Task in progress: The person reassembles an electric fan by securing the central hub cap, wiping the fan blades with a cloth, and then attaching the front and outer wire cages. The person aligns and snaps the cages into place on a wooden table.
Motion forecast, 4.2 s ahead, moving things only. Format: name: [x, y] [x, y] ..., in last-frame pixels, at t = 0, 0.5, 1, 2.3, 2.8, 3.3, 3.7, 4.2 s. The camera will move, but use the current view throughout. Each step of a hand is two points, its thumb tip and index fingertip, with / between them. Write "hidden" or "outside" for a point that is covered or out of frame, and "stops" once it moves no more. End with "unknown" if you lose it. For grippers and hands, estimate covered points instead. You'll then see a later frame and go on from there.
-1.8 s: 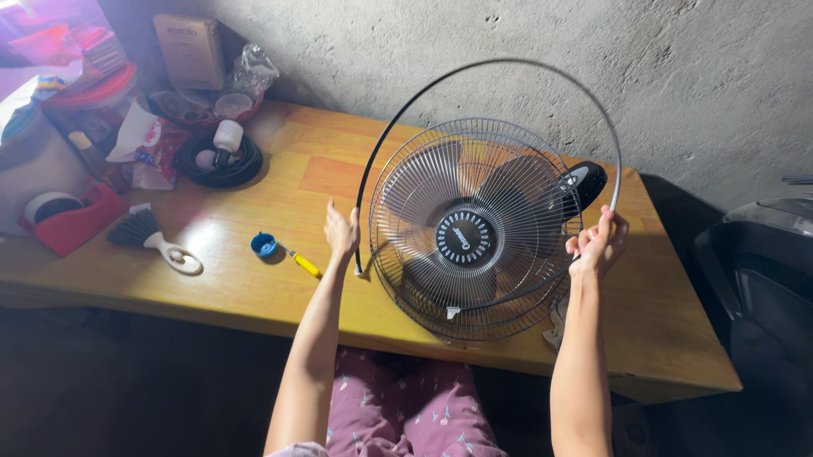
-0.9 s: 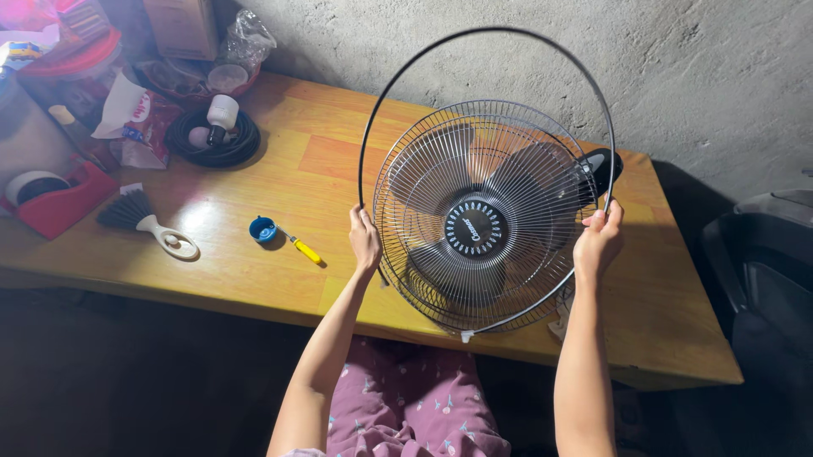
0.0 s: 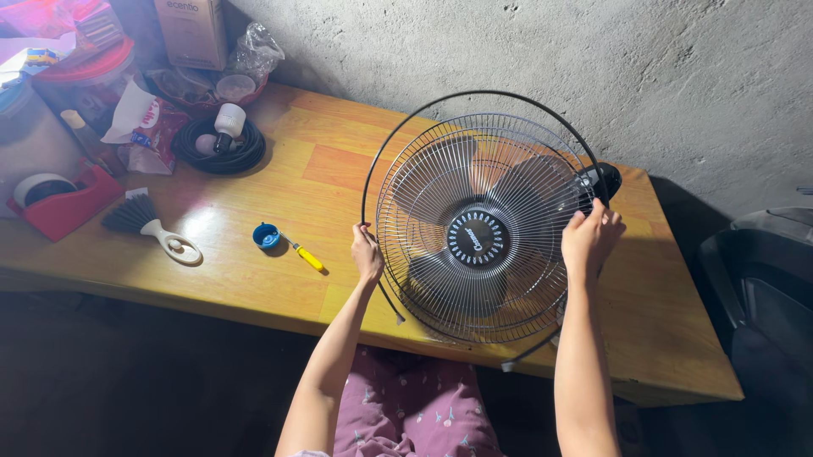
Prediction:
black plastic rim ring: [483, 91] [472, 110] [485, 109] [480, 125] stops
left hand: [363, 227]/[368, 226] [363, 215]/[369, 216] [372, 215]/[380, 211] [378, 218]/[384, 211] [380, 218]/[385, 212] [391, 201]/[390, 200] [386, 198]/[386, 196] [384, 199]/[383, 197]
right hand: [579, 211]/[595, 202] [447, 132]/[447, 114] [436, 118]/[435, 115] [442, 129]/[441, 130] [441, 126]/[440, 130] [451, 128]/[448, 131] [505, 128]/[500, 117] [511, 121]/[504, 117]

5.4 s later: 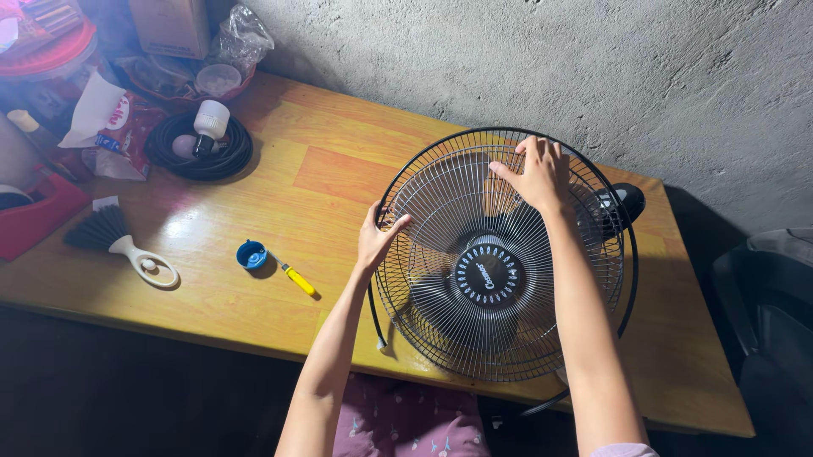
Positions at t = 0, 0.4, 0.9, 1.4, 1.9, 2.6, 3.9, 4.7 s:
right hand: [488, 167]/[519, 148] [480, 171]/[511, 142] [476, 159]/[510, 131] [475, 156]/[512, 129] [472, 169]/[502, 140] [516, 122]/[527, 134] [507, 160]/[530, 150] [508, 157]/[528, 157]

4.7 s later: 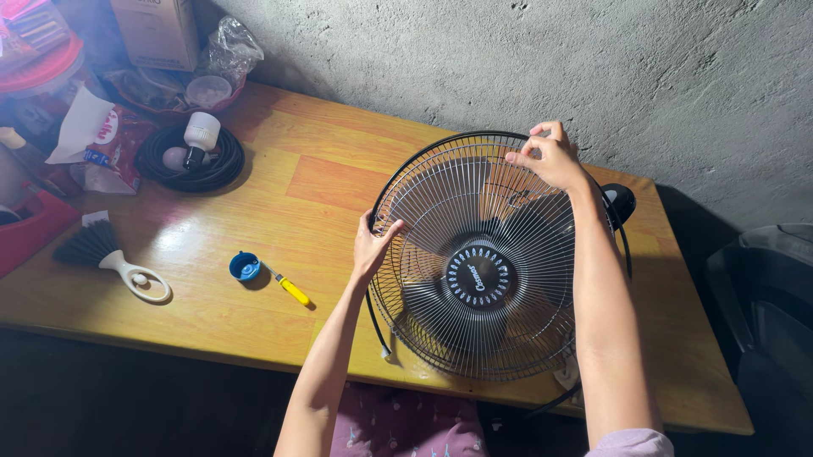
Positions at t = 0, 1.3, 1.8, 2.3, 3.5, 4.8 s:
front wire fan cage with logo hub: [478, 275] [483, 260] [480, 266] [482, 266] [484, 263] [474, 271]
right hand: [500, 159]/[520, 159] [497, 138]/[523, 138] [497, 142]/[522, 147] [500, 142]/[525, 146] [499, 135]/[524, 138] [512, 164]/[540, 134]

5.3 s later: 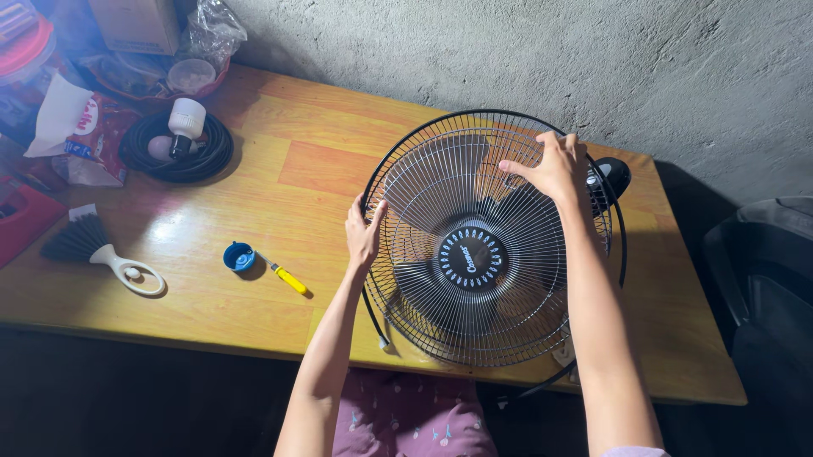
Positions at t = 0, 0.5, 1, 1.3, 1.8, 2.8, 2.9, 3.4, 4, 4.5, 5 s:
black plastic rim ring: [486, 110] [486, 114] [477, 123] [474, 120] [479, 87] [487, 104] [488, 106] [481, 112] [479, 113] stops
left hand: [385, 203]/[361, 193] [381, 204]/[364, 195] [358, 191]/[365, 193] [354, 185]/[356, 194] [351, 176]/[359, 182] [359, 186]/[359, 182] [362, 187]/[362, 181] [363, 188]/[364, 186] stops
right hand: [499, 170]/[542, 138] [499, 161]/[547, 127] [499, 158]/[540, 128] [499, 158]/[538, 129] [485, 160]/[524, 130] [555, 123]/[559, 107] [553, 122]/[555, 111] [544, 126]/[543, 122] [550, 124]/[548, 125] stops

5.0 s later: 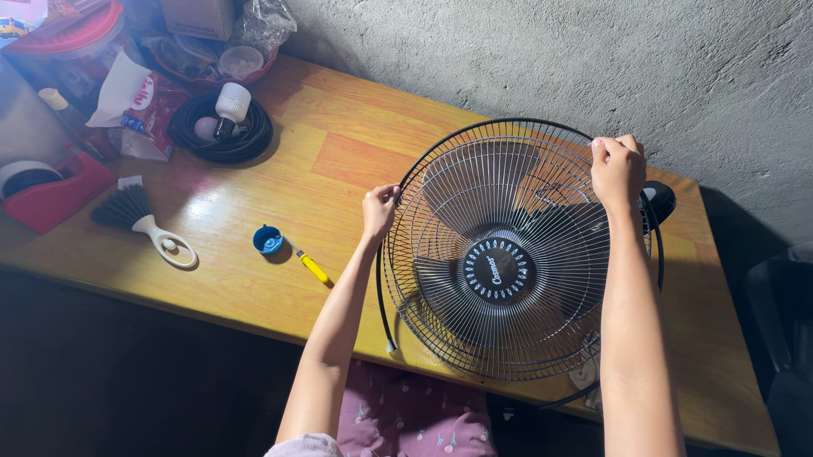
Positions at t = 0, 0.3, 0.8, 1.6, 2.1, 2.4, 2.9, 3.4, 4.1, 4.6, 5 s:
left hand: [397, 187]/[398, 185] [397, 188]/[398, 185] [401, 190]/[400, 184] [392, 183]/[394, 180] [393, 185]/[396, 183] [397, 189]/[399, 181] [396, 195]/[398, 175] [416, 172]/[410, 166] [427, 154]/[427, 152] [426, 157]/[428, 149] [425, 160]/[434, 141]
right hand: [594, 134]/[592, 136] [596, 136]/[592, 137] [597, 134]/[595, 136] [598, 138]/[596, 141] [598, 137]/[593, 139] [596, 134]/[593, 139] [596, 135]/[594, 136] [595, 139]/[591, 131] [573, 141]/[586, 138] [569, 141]/[577, 157] [579, 138]/[599, 134]

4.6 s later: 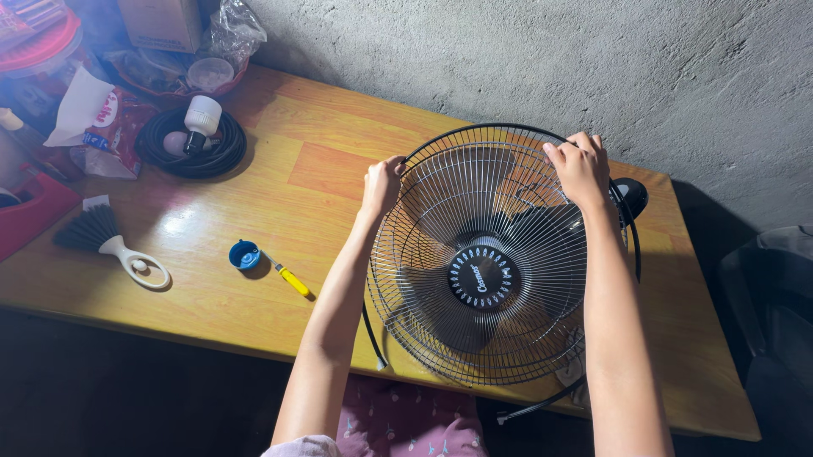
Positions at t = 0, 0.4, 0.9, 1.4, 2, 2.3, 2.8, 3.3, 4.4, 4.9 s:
left hand: [403, 165]/[405, 156] [402, 168]/[410, 148] [441, 213]/[411, 143] [442, 215]/[422, 154] [440, 209]/[411, 147] [442, 207]/[409, 150] stops
right hand: [542, 143]/[551, 158] [552, 139]/[570, 135] [551, 139]/[559, 129] [531, 142]/[548, 154] [507, 151]/[551, 140] [513, 151]/[555, 142] [517, 159]/[548, 149] [492, 235]/[516, 154] [497, 207]/[519, 137] [562, 159]/[544, 153]

